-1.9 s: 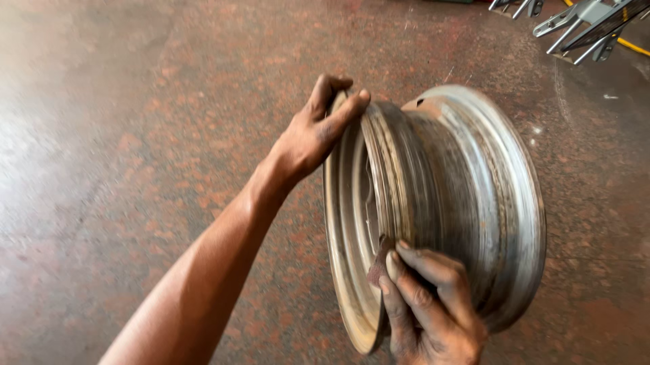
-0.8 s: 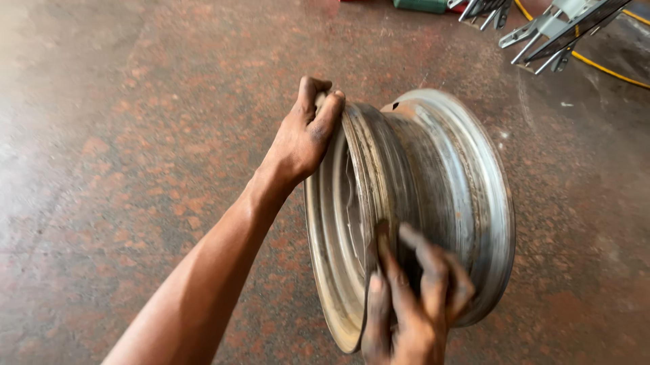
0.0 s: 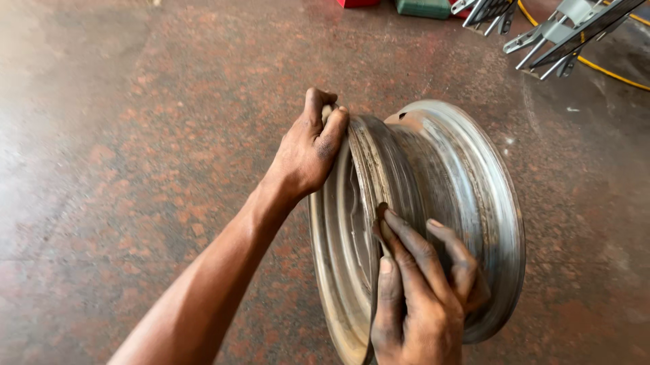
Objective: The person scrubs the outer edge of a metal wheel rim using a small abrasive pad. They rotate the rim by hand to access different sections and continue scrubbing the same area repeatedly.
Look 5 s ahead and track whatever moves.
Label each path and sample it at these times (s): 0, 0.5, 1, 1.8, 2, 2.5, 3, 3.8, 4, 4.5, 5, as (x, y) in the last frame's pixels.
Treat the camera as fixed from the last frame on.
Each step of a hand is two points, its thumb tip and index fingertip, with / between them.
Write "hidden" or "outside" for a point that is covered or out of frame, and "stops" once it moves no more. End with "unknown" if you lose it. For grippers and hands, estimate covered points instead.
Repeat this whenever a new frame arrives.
metal wheel rim: (416, 229) (417, 231) (420, 236) (417, 237) (419, 237) (413, 232) (417, 225) (419, 232) (419, 225) (419, 224) (409, 211)
small abrasive pad: (381, 218) (378, 183) (374, 136) (379, 160) (382, 173) (389, 248) (401, 256) (392, 165) (397, 174) (408, 276) (401, 258)
left hand: (339, 109)/(330, 99) (342, 116)/(333, 101) (340, 118)/(337, 104) (353, 108)/(341, 107) (350, 107)/(342, 99) (334, 101)/(331, 96) (340, 101)/(343, 97) (337, 104)/(335, 100) (340, 99)/(333, 93) (342, 95)/(335, 90) (348, 98)/(336, 84)
right hand: (386, 250)/(383, 217) (387, 208)/(383, 178) (385, 152)/(383, 146) (392, 189)/(395, 168) (397, 194)/(392, 173) (393, 264)/(387, 232) (404, 259)/(399, 248) (376, 160)/(391, 157) (378, 172)/(388, 168) (401, 251)/(408, 256) (386, 238)/(396, 243)

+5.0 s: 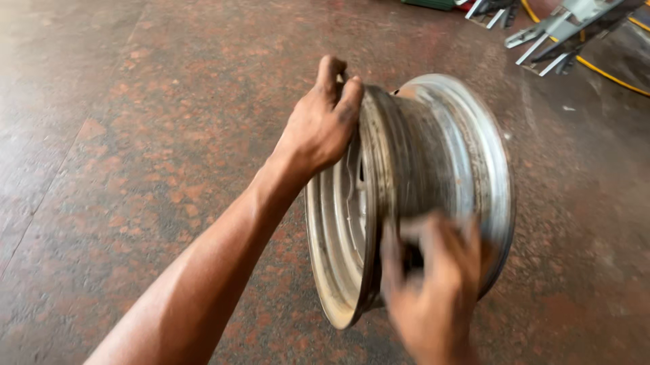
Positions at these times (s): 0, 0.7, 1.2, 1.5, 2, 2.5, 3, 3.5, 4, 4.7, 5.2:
small abrasive pad: (402, 241) (410, 202) (407, 199) (399, 155) (399, 193) (398, 154) (403, 179) hidden hidden hidden (391, 174)
left hand: (354, 78)/(341, 65) (343, 72)/(338, 66) (340, 68)/(333, 60) (340, 66)/(333, 59) (345, 71)/(338, 57) (347, 74)/(342, 61) (344, 65)/(339, 55) (339, 71)/(333, 63) (347, 77)/(337, 65) (334, 82)/(324, 73) (338, 81)/(331, 66)
right hand: (388, 221)/(399, 226) (398, 192)/(409, 193) (396, 208)/(399, 189) (399, 172)/(392, 151) (405, 193)/(394, 172) (395, 169)/(392, 152) (402, 192)/(395, 175) (425, 175)/(392, 161) (418, 173)/(383, 155) (411, 181)/(381, 155) (388, 192)/(381, 169)

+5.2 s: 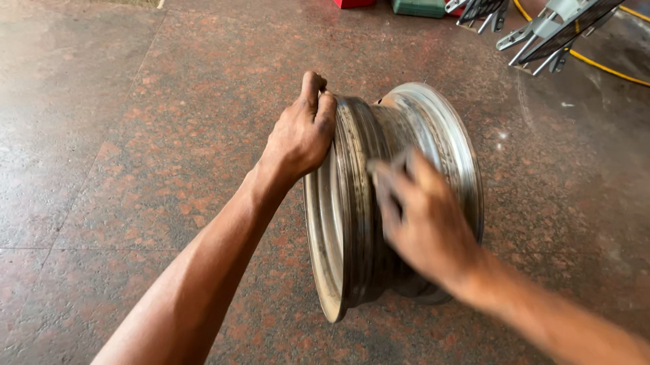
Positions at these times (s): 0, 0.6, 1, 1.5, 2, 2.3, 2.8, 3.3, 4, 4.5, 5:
metal wheel rim: (393, 200) (393, 201) (393, 206) (397, 196) (397, 192) (393, 193) (394, 189) (392, 190) (392, 189) (391, 184) (389, 189)
small abrasive pad: (378, 172) (380, 192) (383, 195) (375, 213) (378, 170) (372, 159) (381, 128) (383, 193) (378, 150) (388, 188) (383, 140)
left hand: (325, 91)/(320, 79) (329, 96)/(324, 90) (332, 101)/(328, 94) (325, 99)/(321, 88) (326, 77)/(324, 74) (325, 80)/(322, 77) (328, 78)/(315, 71) (336, 85)/(324, 69) (340, 95)/(339, 84) (335, 80)/(326, 66) (339, 83)/(330, 79)
right hand: (376, 189)/(368, 168) (374, 199)/(371, 179) (383, 215)/(374, 193) (391, 213)/(365, 203) (377, 197)/(373, 185) (383, 184)/(375, 173) (384, 141)/(369, 126) (371, 170)/(369, 169) (369, 135)/(369, 132) (378, 170)/(383, 167) (369, 133)/(372, 133)

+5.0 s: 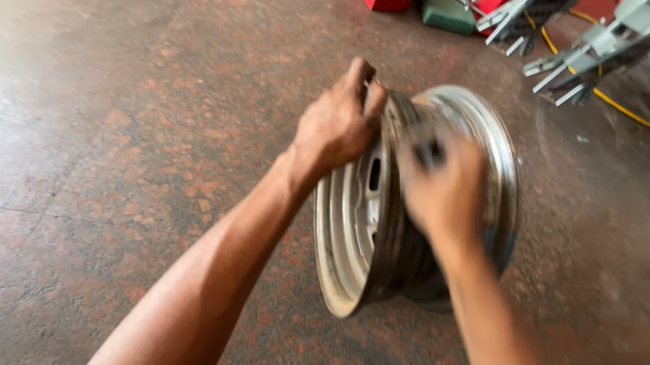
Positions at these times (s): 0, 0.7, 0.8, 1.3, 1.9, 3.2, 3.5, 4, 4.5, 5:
metal wheel rim: (415, 199) (421, 192) (421, 193) (427, 188) (421, 186) (421, 173) (419, 182) (419, 181) stops
small abrasive pad: (418, 148) (416, 200) (416, 138) (419, 173) (417, 131) (409, 217) (400, 214) (424, 194) (424, 176) (423, 209)
left hand: (378, 82)/(366, 76) (370, 79)/(363, 65) (373, 82)/(370, 71) (375, 80)/(363, 62) (371, 70)/(360, 54) (374, 72)/(375, 62) (364, 64)/(358, 56) (379, 60)/(374, 47) (377, 60)/(368, 49) (373, 59)/(365, 48)
right hand: (405, 138)/(407, 139) (406, 179)/(404, 182) (404, 147)/(404, 142) (408, 163)/(408, 162) (406, 140)/(406, 142) (393, 203)/(400, 196) (395, 220)/(400, 197) (405, 183)/(403, 183) (408, 169)/(408, 165) (407, 190)/(408, 189)

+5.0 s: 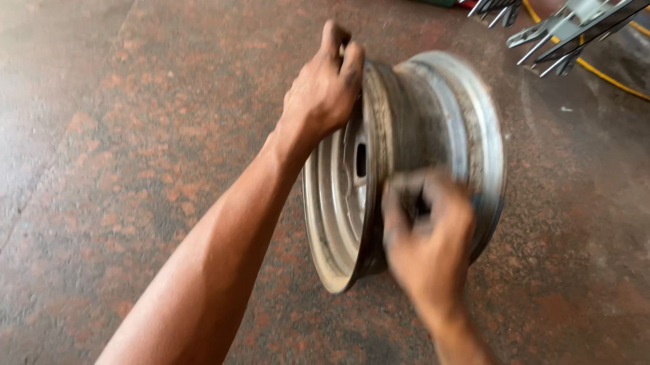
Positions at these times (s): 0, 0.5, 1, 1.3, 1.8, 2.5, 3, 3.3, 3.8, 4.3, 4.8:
metal wheel rim: (403, 169) (405, 172) (406, 172) (404, 167) (404, 171) (402, 181) (410, 188) (402, 197) (398, 180) (411, 189) (397, 213)
small abrasive pad: (407, 203) (408, 139) (407, 212) (401, 206) (402, 166) (401, 192) (394, 108) (397, 178) (380, 133) (390, 197) (366, 138)
left hand: (350, 50)/(342, 38) (356, 57)/(355, 46) (351, 51)/(342, 40) (348, 48)/(342, 35) (345, 53)/(340, 45) (344, 66)/(338, 53) (351, 79)/(346, 60) (346, 95)/(346, 86) (344, 73)/(327, 48) (365, 250)/(356, 250) (327, 146)/(295, 120)
right hand: (391, 185)/(391, 183) (393, 140)/(393, 141) (393, 185)/(396, 189) (391, 173)/(393, 175) (387, 143)/(390, 148) (388, 159)/(388, 159) (381, 114)/(380, 108) (381, 175)/(383, 174) (366, 134)/(372, 110) (382, 199)/(375, 173) (359, 176)/(354, 143)

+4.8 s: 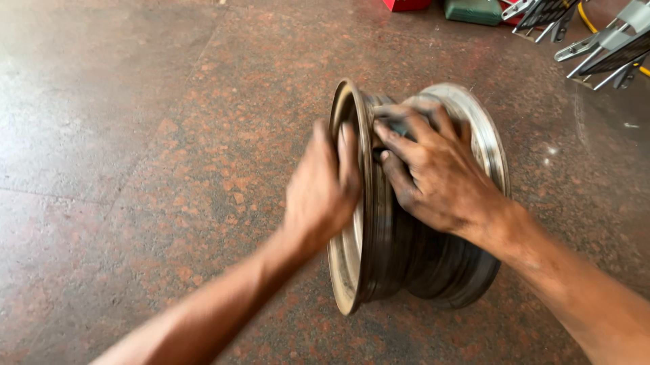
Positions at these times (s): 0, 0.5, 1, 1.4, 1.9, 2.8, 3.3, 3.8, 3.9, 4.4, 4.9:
small abrasive pad: (391, 130) (380, 123) (390, 124) (390, 123) (399, 204) (390, 123) (391, 188) (389, 130) (395, 142) (395, 172) (390, 123)
left hand: (354, 133)/(331, 114) (357, 102)/(351, 73) (358, 101)/(355, 84) (355, 99)/(350, 75) (351, 94)/(347, 71) (356, 108)/(348, 78) (349, 99)/(345, 74) (350, 108)/(342, 78) (350, 105)/(342, 77) (351, 103)/(347, 71) (351, 109)/(347, 81)
right hand: (383, 163)/(381, 135) (427, 146)/(382, 117) (432, 170)/(395, 144) (429, 186)/(385, 128) (399, 235)/(396, 187) (386, 159)/(384, 120) (386, 211)/(387, 164) (378, 156)/(382, 116) (382, 180)/(385, 136) (392, 191)/(392, 165) (392, 151)/(386, 129)

